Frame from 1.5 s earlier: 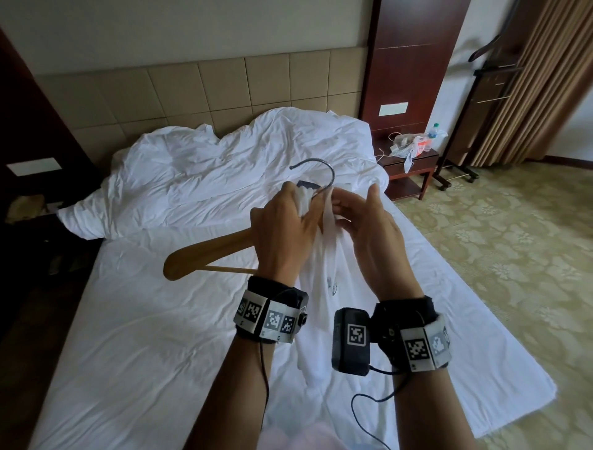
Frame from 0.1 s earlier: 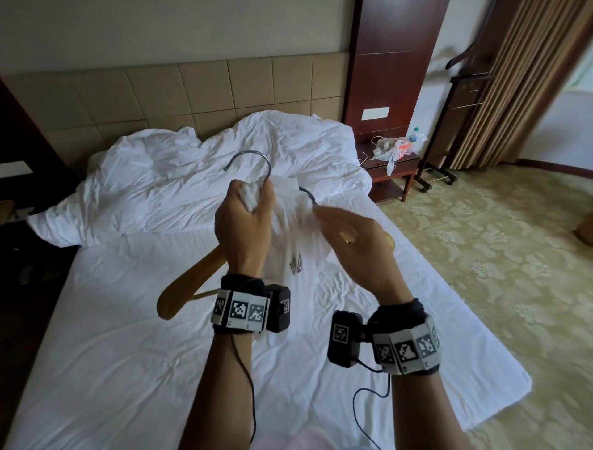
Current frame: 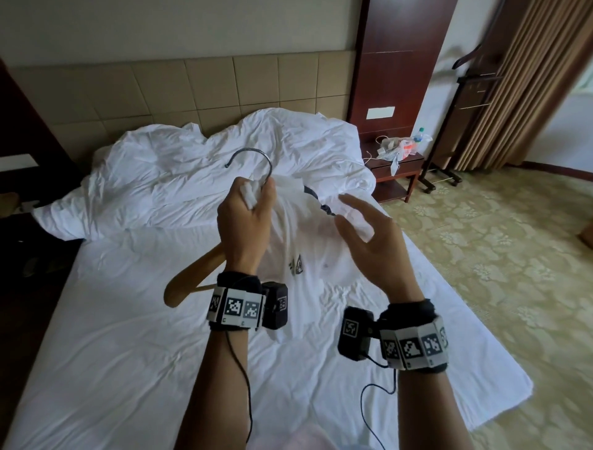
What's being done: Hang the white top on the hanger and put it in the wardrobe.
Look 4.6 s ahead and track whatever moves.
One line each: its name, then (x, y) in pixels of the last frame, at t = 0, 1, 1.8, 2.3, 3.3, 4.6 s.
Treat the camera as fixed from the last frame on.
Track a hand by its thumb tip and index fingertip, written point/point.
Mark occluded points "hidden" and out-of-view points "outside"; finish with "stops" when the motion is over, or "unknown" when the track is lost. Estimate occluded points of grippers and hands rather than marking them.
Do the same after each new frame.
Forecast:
white T-shirt: (301, 255) (324, 281) (300, 288) (310, 297) (320, 308) (282, 303)
wooden hanger: (258, 215) (348, 235) (363, 238) (360, 239) (354, 233) (241, 202)
left hand: (269, 178)/(258, 200) (313, 182)/(314, 213) (216, 219)/(209, 223) (273, 211)/(265, 244) (333, 194)/(322, 220) (169, 190)/(199, 193)
right hand: (339, 218)/(338, 205) (351, 201)/(369, 238) (353, 207)/(375, 245) (364, 209)/(390, 247) (364, 205)/(385, 242) (386, 218)/(382, 256)

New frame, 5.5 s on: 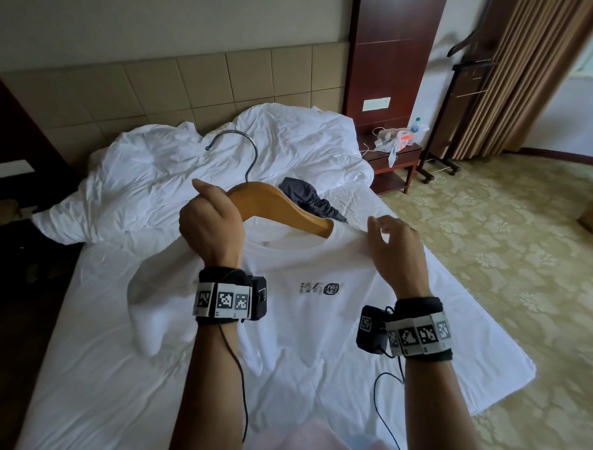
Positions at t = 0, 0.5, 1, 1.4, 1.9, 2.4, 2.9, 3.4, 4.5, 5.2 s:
white T-shirt: (283, 302) (315, 295) (314, 296) (310, 298) (313, 297) (324, 298) (307, 326) (297, 371) hidden hidden
wooden hanger: (258, 199) (329, 213) (365, 214) (362, 214) (367, 214) (355, 210) (321, 216) (286, 224) hidden hidden
left hand: (196, 182)/(229, 196) (291, 177)/(309, 212) (256, 194)/(250, 232) (233, 196)/(233, 233) (217, 205)/(226, 229) (318, 191)/(317, 219) (277, 193)/(285, 205) (287, 271)/(291, 270) unknown
right hand: (370, 217)/(367, 235) (331, 187)/(346, 226) (384, 186)/(386, 227) (384, 186)/(388, 229) (387, 185)/(394, 228) (369, 183)/(369, 218) (325, 225)/(334, 231) (283, 242)/(287, 252) unknown

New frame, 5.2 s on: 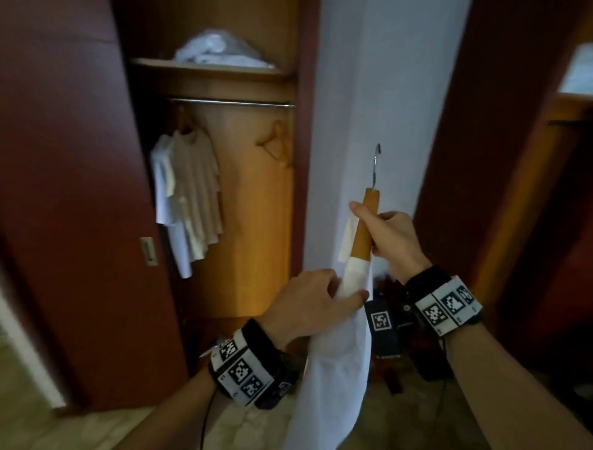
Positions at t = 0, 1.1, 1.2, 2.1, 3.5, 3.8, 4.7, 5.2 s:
white T-shirt: (335, 357) (202, 173) (200, 168) (209, 156) (196, 161) (194, 164) (208, 143) (208, 143)
wooden hanger: (367, 218) (215, 128) (214, 124) (210, 115) (190, 118) (189, 120) (200, 121) (200, 121)
left hand: (361, 287)/(334, 296) (219, 160)/(209, 161) (216, 157)/(208, 156) (208, 140)/(203, 139) (183, 151)/(179, 136) (183, 149)/(177, 135) (271, 156)/(270, 165) (278, 161)/(278, 166)
right hand: (345, 199)/(363, 223) (218, 133)/(221, 135) (217, 129)/(220, 132) (208, 118)/(212, 123) (185, 123)/(191, 128) (183, 125)/(189, 131) (268, 133)/(271, 126) (275, 147)/(284, 145)

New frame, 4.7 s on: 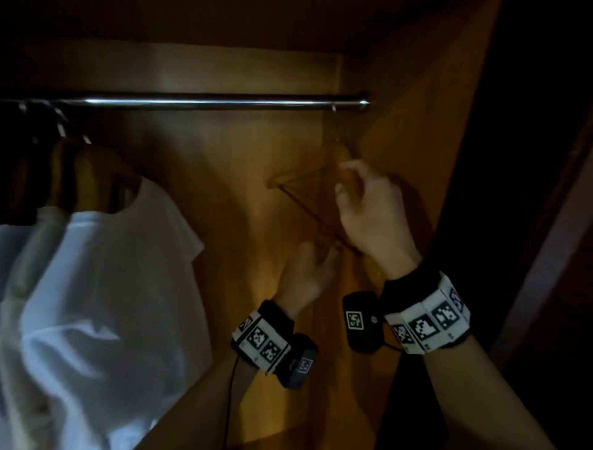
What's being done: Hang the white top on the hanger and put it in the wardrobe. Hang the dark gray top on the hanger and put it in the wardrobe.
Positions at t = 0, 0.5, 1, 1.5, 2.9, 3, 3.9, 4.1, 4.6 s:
wooden hanger: (338, 172) (333, 173) (335, 170) (354, 158) (520, 402) outside hidden hidden hidden
left hand: (341, 243)/(338, 266) (350, 244)/(350, 257) (328, 220)/(338, 238) (328, 216)/(330, 228) (493, 415)/(467, 427) outside unknown
right hand: (339, 187)/(343, 164) (352, 219)/(368, 207) (358, 219)/(361, 236) (351, 229)/(355, 225) outside outside unknown

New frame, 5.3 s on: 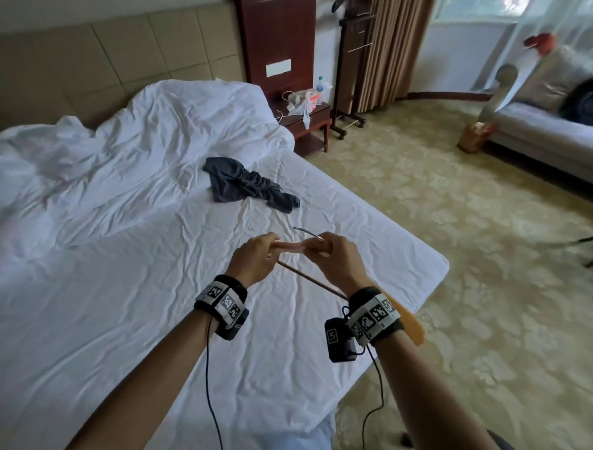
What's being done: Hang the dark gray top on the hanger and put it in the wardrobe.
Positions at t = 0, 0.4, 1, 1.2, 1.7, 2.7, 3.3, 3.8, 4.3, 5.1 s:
wooden hanger: (320, 248) (336, 208) (363, 187) (364, 181) (351, 184) (349, 184) (349, 178) (343, 175) (348, 184) (369, 178)
dark gray top: (247, 184) (247, 184) (247, 184) (247, 184) (247, 184) (247, 184) (245, 183) (249, 185) (274, 212) (314, 201)
left hand: (277, 252)/(277, 244) (291, 212)/(290, 214) (307, 207)/(305, 212) (312, 206)/(308, 208) (307, 204)/(305, 202) (295, 211)/(293, 204) (296, 209)/(294, 203) (295, 204)/(291, 207) (308, 221)/(307, 227) (332, 164)/(328, 173)
right hand: (303, 254)/(308, 251) (331, 209)/(333, 208) (361, 188)/(361, 189) (361, 183)/(361, 184) (343, 180)/(343, 182) (335, 181)/(336, 182) (332, 175)/(334, 177) (328, 172)/(328, 175) (333, 181)/(331, 182) (368, 182)/(372, 184)

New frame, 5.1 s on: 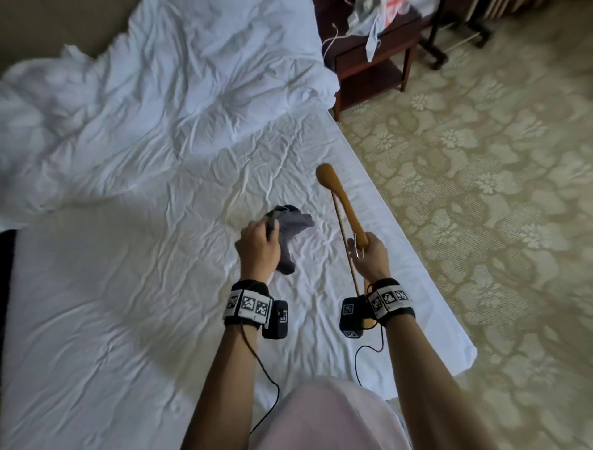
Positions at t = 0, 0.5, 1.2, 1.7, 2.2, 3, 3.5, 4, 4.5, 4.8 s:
wooden hanger: (357, 237) (260, 222) outside outside (11, 288) (48, 254) (70, 244) (123, 273) (59, 307) (91, 311)
dark gray top: (286, 232) (229, 219) (139, 278) (178, 291) (195, 266) (158, 282) (176, 261) (179, 291) (167, 337) (142, 335)
left hand: (276, 223)/(275, 229) (92, 188)/(152, 209) outside outside (61, 332)/(37, 308) outside outside outside outside outside
right hand: (351, 244)/(356, 249) (245, 220)/(261, 234) outside outside outside (15, 272)/(19, 258) (44, 261)/(46, 251) (147, 295)/(115, 293) (16, 311)/(88, 328) (41, 319)/(120, 304)

